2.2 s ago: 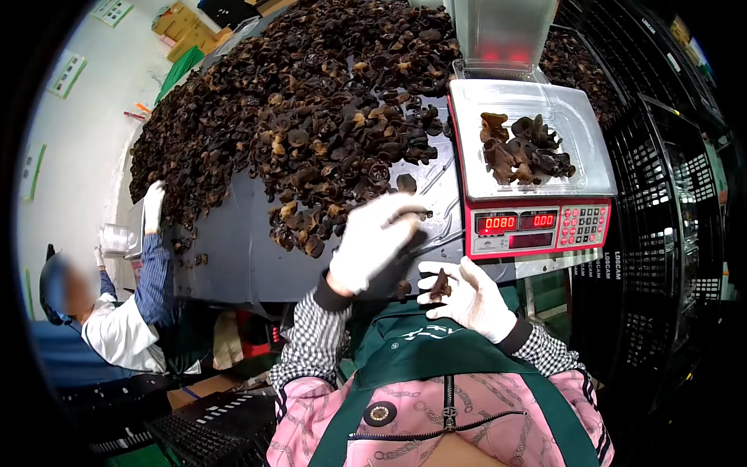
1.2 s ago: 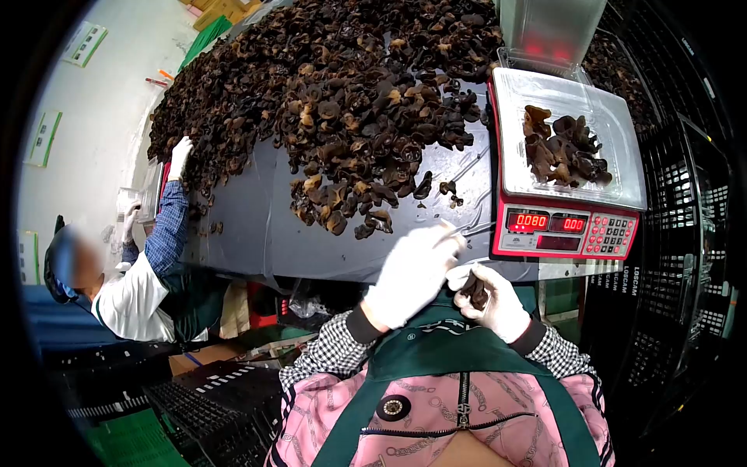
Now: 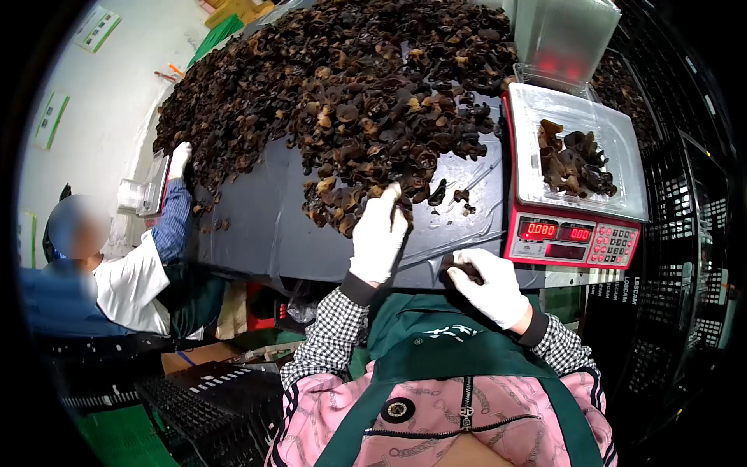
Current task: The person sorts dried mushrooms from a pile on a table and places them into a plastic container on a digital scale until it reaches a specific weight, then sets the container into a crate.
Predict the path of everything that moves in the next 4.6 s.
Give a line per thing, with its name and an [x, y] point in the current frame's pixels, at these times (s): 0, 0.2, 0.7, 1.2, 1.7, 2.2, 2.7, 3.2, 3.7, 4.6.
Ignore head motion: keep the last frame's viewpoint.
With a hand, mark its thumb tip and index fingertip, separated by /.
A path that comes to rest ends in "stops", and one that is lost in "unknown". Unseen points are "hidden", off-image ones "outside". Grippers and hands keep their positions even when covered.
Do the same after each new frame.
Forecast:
handful of dried mushrooms: [460, 270] [548, 234] [609, 158] hidden hidden hidden hidden hidden hidden hidden
handful of dried mushrooms: hidden hidden hidden hidden hidden [476, 279] [468, 274] [472, 267] [473, 274] [482, 295]
left hand: [401, 211]/[398, 188] [392, 201]/[393, 184] [570, 143]/[575, 127] [561, 171]/[571, 141] [418, 204]/[425, 182] [450, 186]/[442, 146] [430, 183]/[434, 166] [470, 267]/[477, 247] [460, 248]/[466, 228] [497, 221]/[503, 204]
right hand: [453, 273]/[458, 262] [528, 229]/[537, 215] [620, 132]/[611, 133] [631, 138]/[621, 123] [493, 234]/[462, 234] [470, 256]/[452, 263] [472, 248]/[445, 260] [488, 240]/[458, 245] [473, 270]/[455, 240] [478, 279]/[459, 271]

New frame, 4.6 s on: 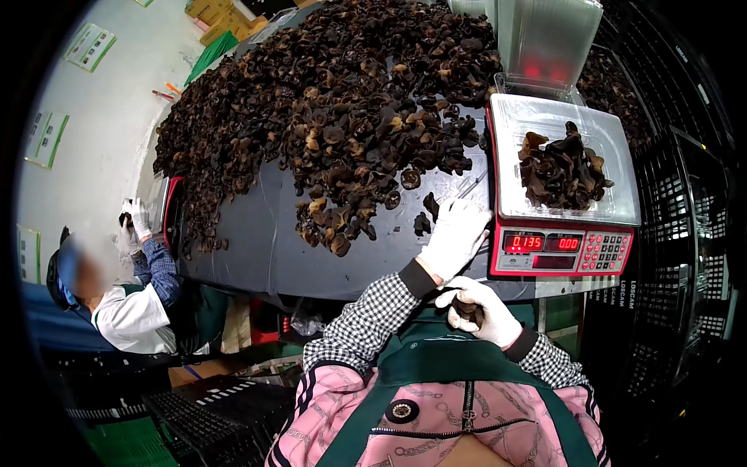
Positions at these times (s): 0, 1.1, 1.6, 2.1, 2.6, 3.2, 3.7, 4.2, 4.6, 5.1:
handful of dried mushrooms: [468, 309] [470, 306] [473, 309] [625, 165] hidden hidden hidden hidden hidden hidden
dried mushroom piece: hidden hidden hidden hidden hidden hidden hidden hidden [559, 124] [440, 131]
left hand: [483, 235]/[488, 218] [414, 184]/[417, 171] [424, 227]/[433, 211] [559, 174]/[568, 143] [514, 148]/[530, 119] [465, 138]/[468, 119] [574, 155]/[567, 145] [545, 110]/[548, 89] [549, 125]/[546, 117] [450, 89]/[458, 78]
right hand: [463, 294]/[445, 286] [464, 292]/[450, 290] [464, 295]/[451, 293] [616, 157]/[620, 135] [637, 153]/[622, 135] [647, 184]/[638, 169] [634, 190]/[630, 174] [637, 197]/[632, 182] [644, 209]/[639, 194] [639, 211]/[633, 197]

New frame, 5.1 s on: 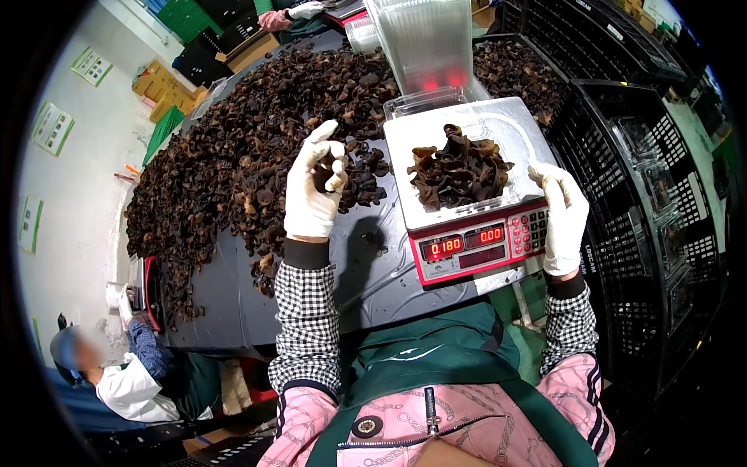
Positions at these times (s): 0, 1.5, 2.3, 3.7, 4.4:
clear plastic clamshell container: [459, 166] [459, 166] [459, 166] [469, 169] [463, 182]
dried mushroom piece: [323, 176] [494, 242] [548, 239] [554, 221] hidden
left hand: [320, 139]/[329, 126] [458, 153]/[465, 150] [365, 111]/[374, 105] [430, 187]/[434, 172] [423, 210]/[421, 184]
right hand: [546, 177]/[536, 167] [497, 219]/[472, 203] [554, 210]/[543, 196] [559, 179]/[539, 181] [518, 189]/[514, 191]

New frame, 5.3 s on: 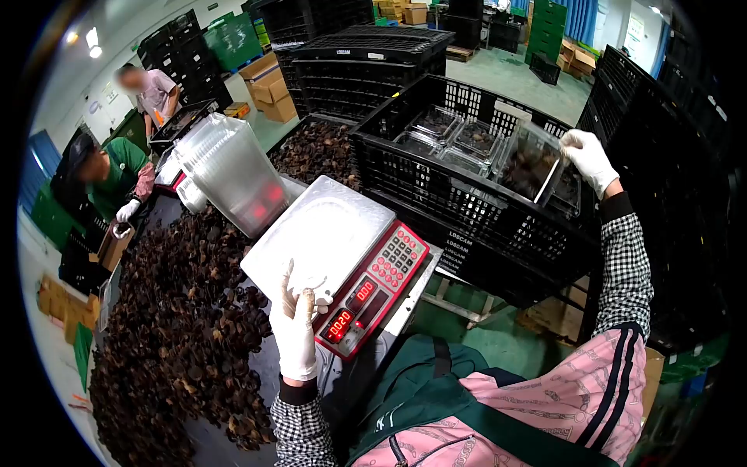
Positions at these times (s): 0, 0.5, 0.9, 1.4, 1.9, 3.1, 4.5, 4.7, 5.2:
clear plastic clamshell container: [529, 163] [515, 180] [504, 160] hidden hidden hidden hidden hidden hidden
clear plastic clamshell container: hidden hidden hidden hidden [205, 151] [303, 254] stops
left hand: [308, 287]/[289, 262] [292, 296]/[278, 276] [272, 307]/[269, 291] [266, 368]/[264, 359] [270, 304]/[253, 292] [258, 383]/[251, 375] [299, 288]/[279, 270] [283, 372]/[270, 358] [275, 374]/[263, 363]
right hand: [563, 149]/[560, 149] [540, 190]/[529, 185] [485, 103]/[484, 99] [210, 157]/[198, 151] [213, 145]/[209, 133] [313, 344]/[288, 335] [313, 230]/[302, 222] [309, 262]/[294, 256] [317, 378]/[311, 389]

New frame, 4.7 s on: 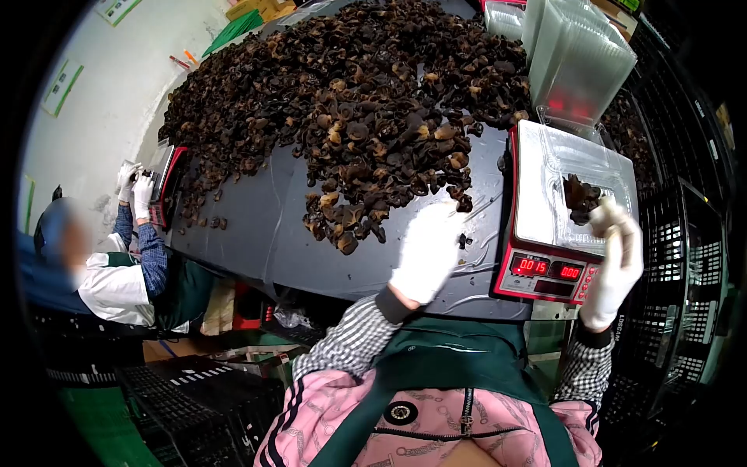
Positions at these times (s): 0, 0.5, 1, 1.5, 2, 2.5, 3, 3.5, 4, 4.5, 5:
clear plastic clamshell container: [580, 189] [580, 189] [580, 189] [580, 189] [580, 189] [580, 189] [596, 205] stops
handful of dried mushrooms: hidden [462, 295] [461, 292] [460, 292] [492, 299] [617, 209] hidden hidden hidden hidden hidden
handful of dried mushrooms: hidden hidden hidden hidden hidden hidden hidden [459, 237] [473, 260] [468, 316] [466, 307]
left hand: [452, 235]/[463, 215] [446, 228]/[452, 210] [432, 200]/[443, 188] [468, 203]/[469, 164] [442, 201]/[447, 184] [521, 179]/[533, 163] [554, 239]/[571, 220] [445, 230]/[451, 221] [464, 263]/[476, 253] [407, 214]/[420, 194] [460, 281]/[468, 268]
right hand: [613, 227]/[609, 205] [466, 274]/[447, 272] [489, 261]/[451, 260] [465, 278]/[443, 277] [499, 282]/[472, 281] [615, 204]/[624, 185] [642, 231]/[643, 208] [490, 293]/[474, 290] [494, 277]/[458, 279] [471, 292]/[455, 294] [468, 299]/[456, 260]

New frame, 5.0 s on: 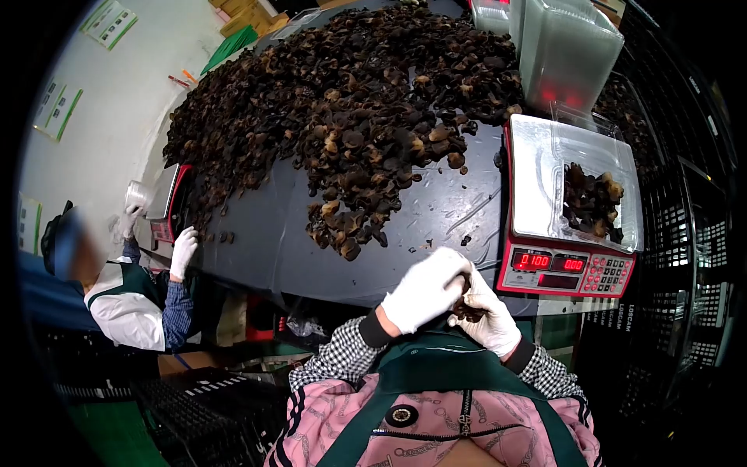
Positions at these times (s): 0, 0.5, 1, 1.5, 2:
handful of dried mushrooms: [468, 306] [466, 316] [466, 315] [577, 282] [618, 213]
dried mushroom piece: hidden hidden [416, 231] [496, 213] [595, 196]
left hand: [460, 280]/[468, 267] [389, 212]/[405, 193] [418, 244]/[424, 222] [497, 219]/[506, 207] [604, 204]/[607, 190]
right hand: [469, 298]/[456, 259] [467, 295]/[451, 288] [466, 292]/[448, 285] [582, 256]/[575, 231] [612, 210]/[619, 183]

